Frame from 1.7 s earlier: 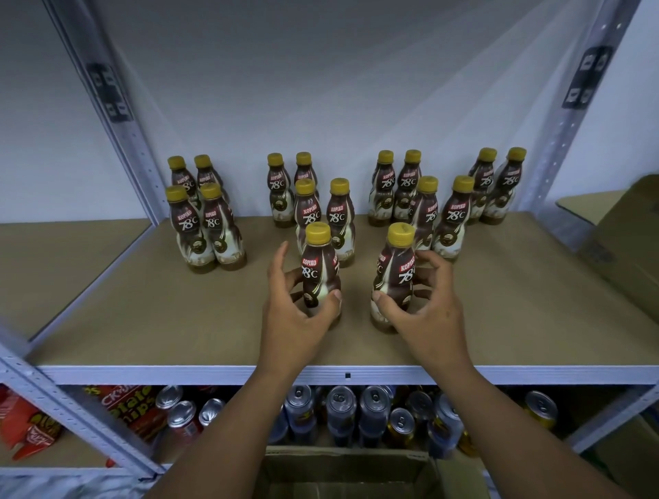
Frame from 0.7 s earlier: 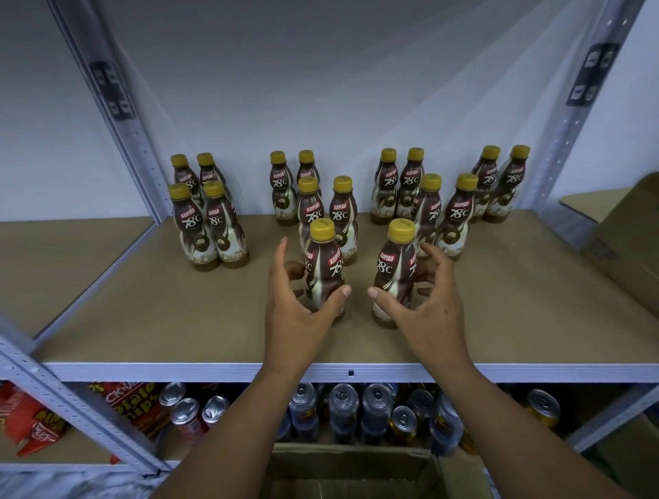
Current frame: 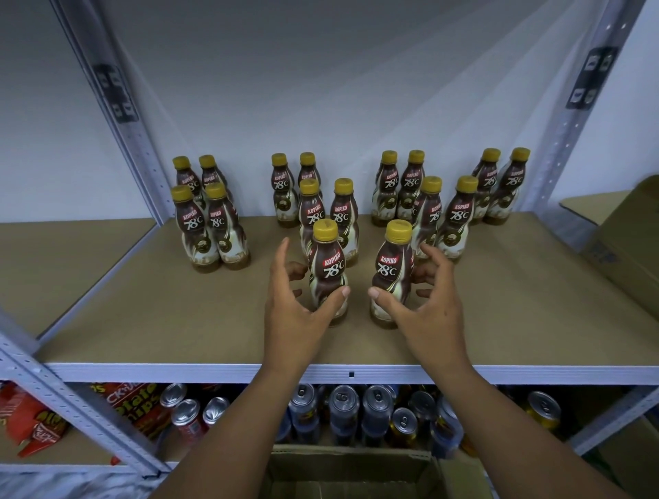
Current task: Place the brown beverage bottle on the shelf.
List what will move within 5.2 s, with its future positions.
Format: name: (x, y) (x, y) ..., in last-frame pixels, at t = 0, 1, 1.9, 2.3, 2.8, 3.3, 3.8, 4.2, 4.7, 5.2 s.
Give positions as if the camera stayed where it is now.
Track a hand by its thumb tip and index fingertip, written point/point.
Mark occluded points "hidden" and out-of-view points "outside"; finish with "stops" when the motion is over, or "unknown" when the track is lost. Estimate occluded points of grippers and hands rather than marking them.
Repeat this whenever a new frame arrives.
brown Kopiko bottle with yellow cap: (327, 271) (330, 270) (337, 269) (338, 269) (338, 269) (335, 270) (367, 273) (420, 274) (477, 262) (501, 248)
brown Kopiko bottle with yellow cap: (392, 273) (388, 272) (377, 270) (377, 270) (376, 270) (376, 270) (409, 274) (465, 276) (525, 265) (546, 248)
left hand: (347, 289)/(286, 237) (338, 291)/(293, 239) (347, 293)/(303, 241) (349, 281)/(312, 222) (346, 282)/(329, 211) (349, 283)/(333, 213) (389, 285)/(376, 216) (452, 282)/(445, 210) (517, 266)/(513, 200) (545, 249)/(540, 185)
right hand: (372, 291)/(422, 246) (373, 293)/(413, 245) (366, 293)/(405, 245) (365, 282)/(407, 227) (365, 280)/(386, 212) (367, 281)/(387, 213) (407, 285)/(432, 214) (471, 283)/(500, 214) (537, 272)/(562, 213) (560, 249)/(588, 195)

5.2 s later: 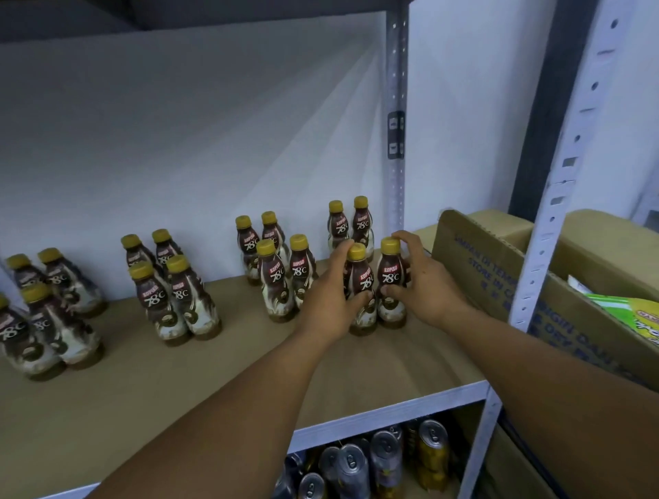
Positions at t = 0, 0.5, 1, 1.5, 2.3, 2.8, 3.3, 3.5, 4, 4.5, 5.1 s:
brown Kopiko bottle with yellow cap: (359, 288) (371, 270) (375, 263) stops
brown Kopiko bottle with yellow cap: (391, 283) (399, 265) (402, 257) stops
left hand: (369, 290)/(348, 235) (378, 273)/(359, 222) (380, 264)/(363, 216) (381, 263)/(363, 213) (383, 290)/(342, 239) (297, 403)/(288, 383) outside outside outside outside outside
right hand: (384, 288)/(390, 237) (393, 270)/(401, 219) (396, 262)/(407, 211) (398, 259)/(410, 208) (395, 282)/(425, 240) (340, 390)/(354, 373) outside outside outside outside outside

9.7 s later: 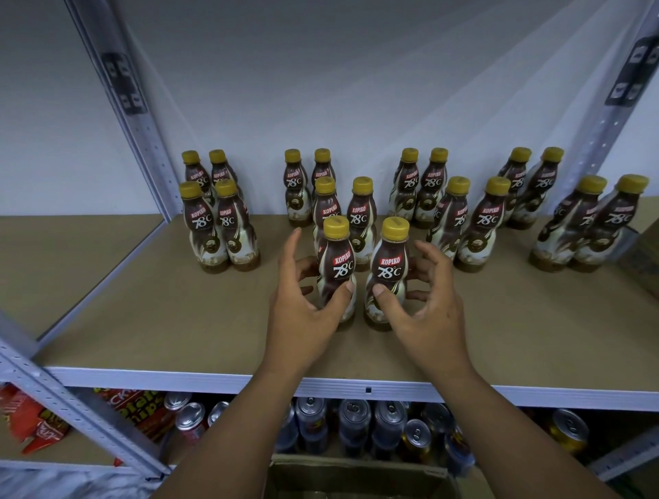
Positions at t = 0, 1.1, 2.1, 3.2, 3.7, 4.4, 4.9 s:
brown Kopiko bottle with yellow cap: (337, 272) (339, 271) (223, 291) (141, 291) (141, 288) (151, 284) (154, 287)
brown Kopiko bottle with yellow cap: (388, 273) (380, 271) (265, 290) (189, 288) (185, 286) (195, 284) (198, 284)
left hand: (351, 283)/(299, 229) (345, 281)/(331, 208) (234, 296)/(208, 222) (157, 297)/(111, 223) (157, 296)/(108, 225) (171, 321)/(111, 260) (212, 408)/(175, 358)
right hand: (375, 291)/(414, 244) (373, 287)/(392, 214) (260, 301)/(265, 227) (190, 298)/(187, 225) (188, 297)/(183, 222) (189, 318)/(225, 246) (243, 426)/(270, 367)

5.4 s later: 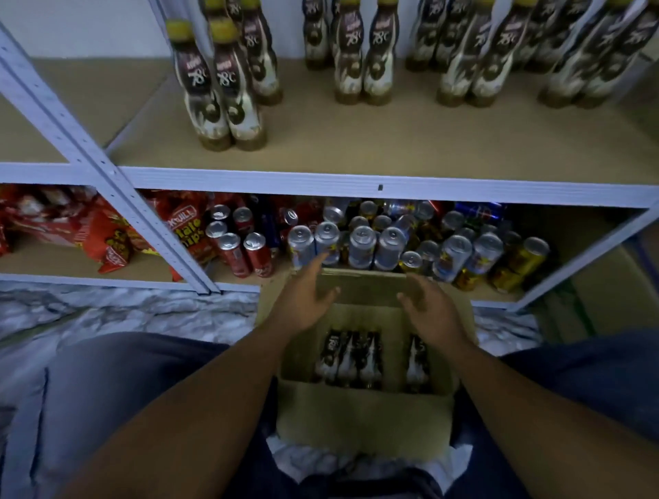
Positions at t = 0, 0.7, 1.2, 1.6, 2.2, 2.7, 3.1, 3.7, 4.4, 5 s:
brown Kopiko bottle with yellow cap: (329, 356) (333, 350) (332, 352) (333, 347) (345, 279) (348, 121) (347, 89) (349, 73) (345, 81) (342, 79)
brown Kopiko bottle with yellow cap: (417, 361) (413, 351) (395, 354) (394, 347) (415, 269) (456, 113) (431, 71) (421, 49) (417, 63) (412, 59)
left hand: (338, 288)/(326, 250) (339, 341)/(333, 317) (342, 351)/(333, 321) (343, 343)/(340, 316) (363, 273)/(350, 233) (372, 120)/(337, 51) (367, 97)/(338, 34) (370, 96)/(319, 30) (365, 115)/(317, 54) (356, 110)/(313, 58)
right hand: (397, 294)/(406, 273) (398, 341)/(414, 321) (388, 356)/(404, 329) (386, 344)/(395, 318) (391, 264)/(413, 219) (407, 133)/(462, 57) (397, 104)/(441, 31) (390, 89)/(448, 27) (386, 115)/(434, 65) (380, 112)/(432, 60)

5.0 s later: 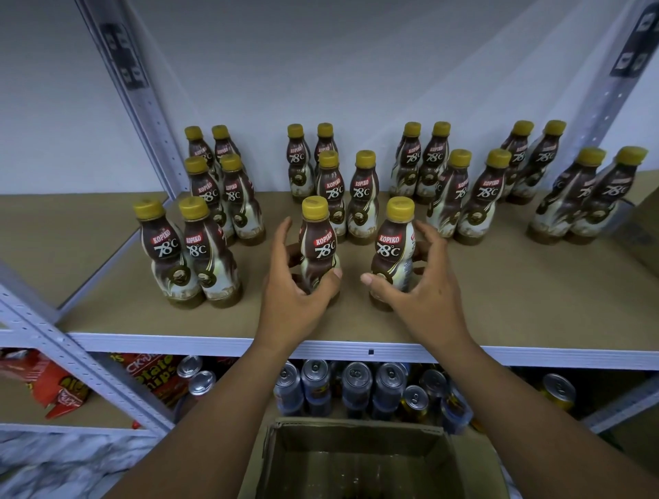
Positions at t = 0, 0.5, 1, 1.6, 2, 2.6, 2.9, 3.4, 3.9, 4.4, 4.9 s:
brown Kopiko bottle with yellow cap: (392, 253) (392, 252) (390, 251) (390, 251) (390, 250) (388, 250) (385, 249) (380, 250) (373, 250) stops
left hand: (337, 271)/(291, 221) (329, 270)/(289, 222) (331, 269)/(289, 222) (332, 269)/(292, 221) (333, 270)/(292, 221) (332, 269)/(292, 220) (329, 270)/(293, 220) (334, 270)/(292, 220) (340, 271)/(294, 219) (340, 270)/(297, 216) (337, 260)/(321, 189)
right hand: (364, 277)/(414, 223) (374, 279)/(412, 225) (372, 276)/(414, 222) (366, 274)/(416, 219) (368, 276)/(418, 220) (369, 273)/(419, 218) (370, 270)/(417, 217) (369, 275)/(411, 217) (361, 277)/(404, 218) (359, 275)/(400, 214) (364, 264)/(378, 187)

